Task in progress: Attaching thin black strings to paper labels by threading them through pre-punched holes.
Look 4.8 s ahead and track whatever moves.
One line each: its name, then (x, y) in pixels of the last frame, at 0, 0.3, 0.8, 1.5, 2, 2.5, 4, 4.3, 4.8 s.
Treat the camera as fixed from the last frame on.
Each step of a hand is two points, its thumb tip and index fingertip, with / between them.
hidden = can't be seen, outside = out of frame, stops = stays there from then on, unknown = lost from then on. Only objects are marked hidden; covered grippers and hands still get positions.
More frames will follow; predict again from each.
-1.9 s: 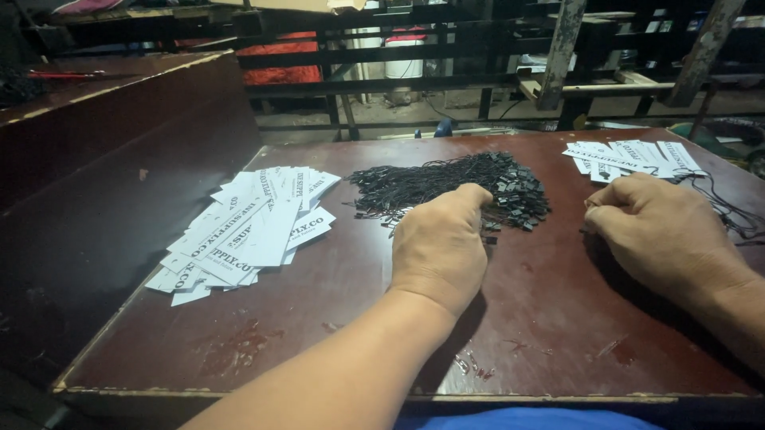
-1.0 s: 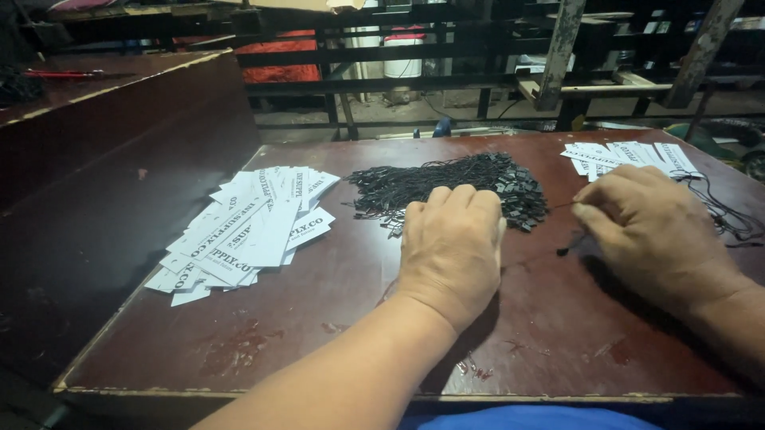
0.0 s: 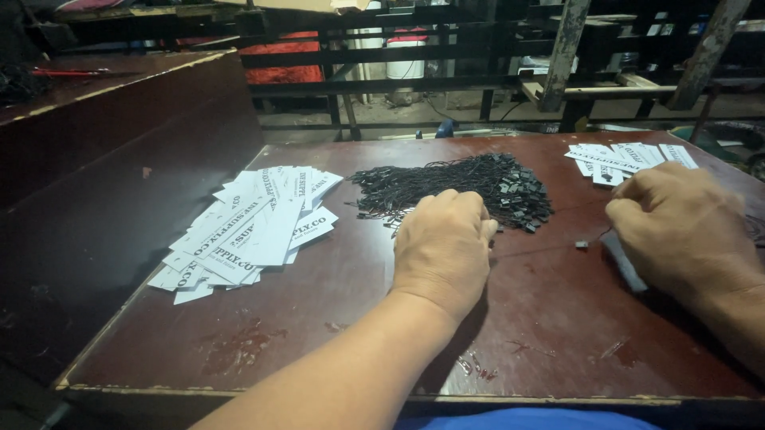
white printed paper label: (275, 228) (275, 228) (275, 228) (275, 228) hidden hidden (293, 194) (273, 175) (268, 194)
left hand: (488, 225)/(479, 232) (500, 235)/(494, 242) (524, 232)/(497, 249) (499, 210)/(479, 229) (313, 191)/(309, 187) (284, 215)/(257, 218) (274, 205)/(270, 219) (263, 199)/(270, 191) (288, 210)/(273, 183)
right hand: (624, 202)/(617, 211) (530, 240)/(532, 226) (516, 253)/(521, 242) (518, 248)/(522, 242) (522, 233)/(526, 240) (527, 232)/(531, 242) (526, 236)/(530, 250) stops

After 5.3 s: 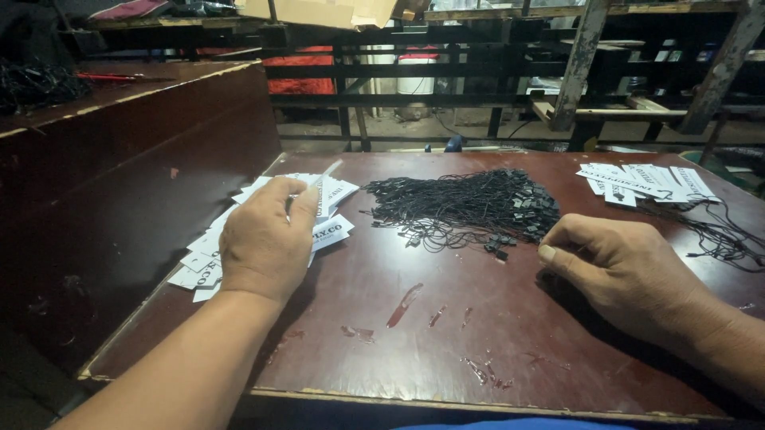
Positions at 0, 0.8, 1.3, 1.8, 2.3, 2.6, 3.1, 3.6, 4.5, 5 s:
white printed paper label: (317, 183) (415, 226) (447, 239) (439, 228) (448, 237) (473, 241) (478, 236) (477, 237) (474, 237) (480, 234)
left hand: (308, 192)/(305, 201) (410, 248)/(416, 211) (441, 258)/(461, 224) (430, 253)/(446, 205) (464, 249)/(456, 223) (475, 259)/(485, 220) (479, 253)/(497, 236) (472, 255)/(494, 224) (470, 257)/(496, 232) (479, 253)/(496, 236)
right hand: (543, 252)/(548, 267) (498, 237)/(500, 249) (491, 241)/(489, 245) (495, 237)/(492, 243) (488, 240)/(484, 247) (493, 237)/(492, 241) (493, 234)/(496, 232) (492, 236)/(493, 235) (488, 241)/(491, 246) (492, 241)/(493, 243)

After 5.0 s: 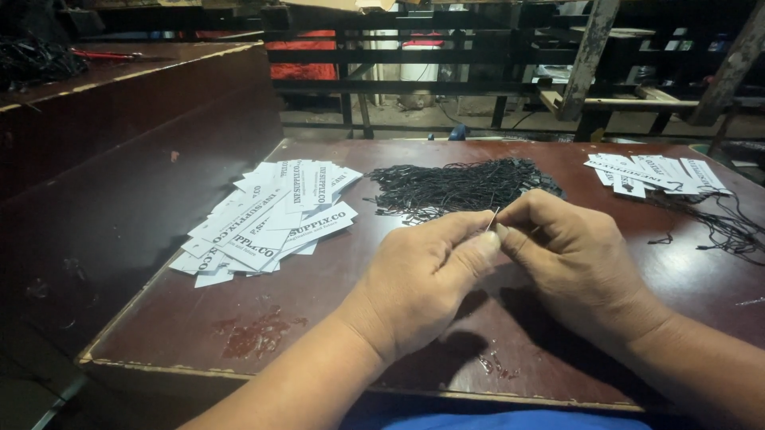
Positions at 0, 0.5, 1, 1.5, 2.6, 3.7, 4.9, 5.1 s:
black string with plastic fastener: hidden hidden hidden hidden hidden (472, 246) (594, 197) (612, 190)
white printed paper label: (490, 225) (485, 234) (468, 276) (470, 277) (465, 287) (469, 272) (626, 135) (624, 136)
left hand: (488, 244)/(504, 227) (486, 254)/(500, 224) (476, 245)/(472, 248) (476, 246)/(472, 250) (468, 247)/(460, 259) (460, 239)/(450, 251) (392, 203)/(404, 219) (393, 204)/(404, 221)
right hand: (499, 232)/(500, 235) (500, 231)/(498, 234) (476, 254)/(481, 257) (474, 252)/(480, 259) (470, 262)/(475, 261) (499, 273)/(481, 251) (612, 176)/(614, 182) (623, 173)/(619, 172)

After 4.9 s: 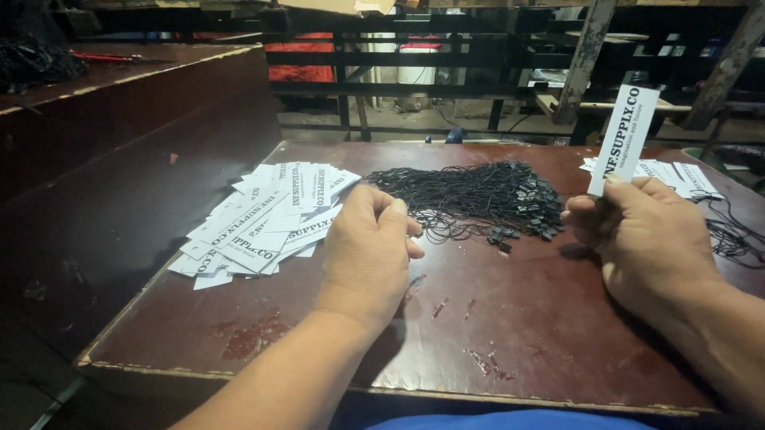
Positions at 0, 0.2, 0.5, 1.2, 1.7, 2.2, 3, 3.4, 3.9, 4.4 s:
black string with plastic fastener: (591, 201) (609, 194) (614, 190) hidden hidden (652, 185) hidden hidden hidden hidden
white printed paper label: (623, 141) (621, 141) (633, 142) (626, 155) (624, 167) (624, 178) (634, 154) (657, 156) (635, 151) (643, 175)
left hand: (393, 207)/(405, 223) (393, 208)/(404, 225) (397, 210)/(406, 227) (409, 224)/(414, 243) (416, 227)/(418, 248) (420, 229)/(418, 252) stops
right hand: (609, 181)/(611, 186) (620, 178)/(615, 177) (627, 177)/(619, 175) (632, 182)/(625, 184) (640, 184)/(654, 174) (658, 188)/(666, 175) (666, 178)/(666, 176) (677, 186)/(691, 173) (646, 183)/(639, 158) (658, 183)/(644, 163)

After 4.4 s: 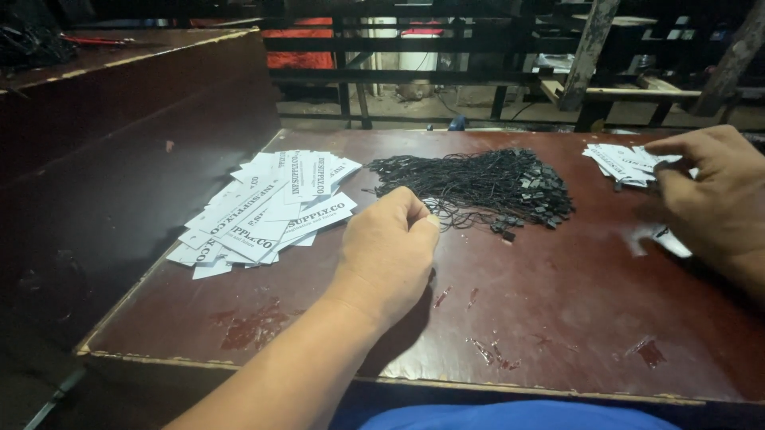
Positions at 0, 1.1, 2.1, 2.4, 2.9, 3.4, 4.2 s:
left hand: (425, 219)/(423, 240) (429, 226)/(427, 240) (404, 208)/(401, 213) (413, 229)/(408, 232) (409, 229)/(406, 237) stops
right hand: (667, 166)/(653, 146) (566, 231)/(558, 206) (577, 230)/(564, 207) (565, 230)/(563, 206) (583, 222)/(590, 229) (579, 224)/(589, 232) (626, 213)/(611, 207)

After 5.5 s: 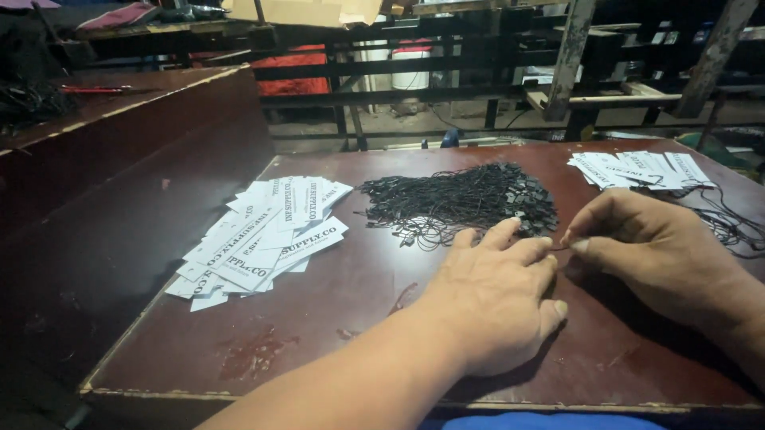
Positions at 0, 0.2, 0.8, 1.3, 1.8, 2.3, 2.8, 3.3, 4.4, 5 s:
black string with plastic fastener: (559, 248) (568, 242) (586, 238) (575, 250) (567, 251) (558, 250) (559, 260) (558, 229) (599, 237) (617, 244)
left hand: (568, 305)/(553, 268) (576, 295)/(567, 256) (559, 277)/(543, 229) (559, 267)/(562, 245) (538, 277)/(560, 242) (531, 278)/(556, 233) (528, 271)/(546, 229) (527, 266)/(549, 221) (477, 249)/(500, 237) (480, 226)/(491, 185)
right hand: (573, 251)/(572, 240) (575, 247)/(574, 235) (626, 237)/(605, 233) (562, 249)/(559, 249) (561, 252)/(547, 246) (576, 244)/(560, 231) (590, 216)/(582, 236) (558, 247)/(557, 257) (640, 225)/(622, 247) (621, 207)/(607, 217)

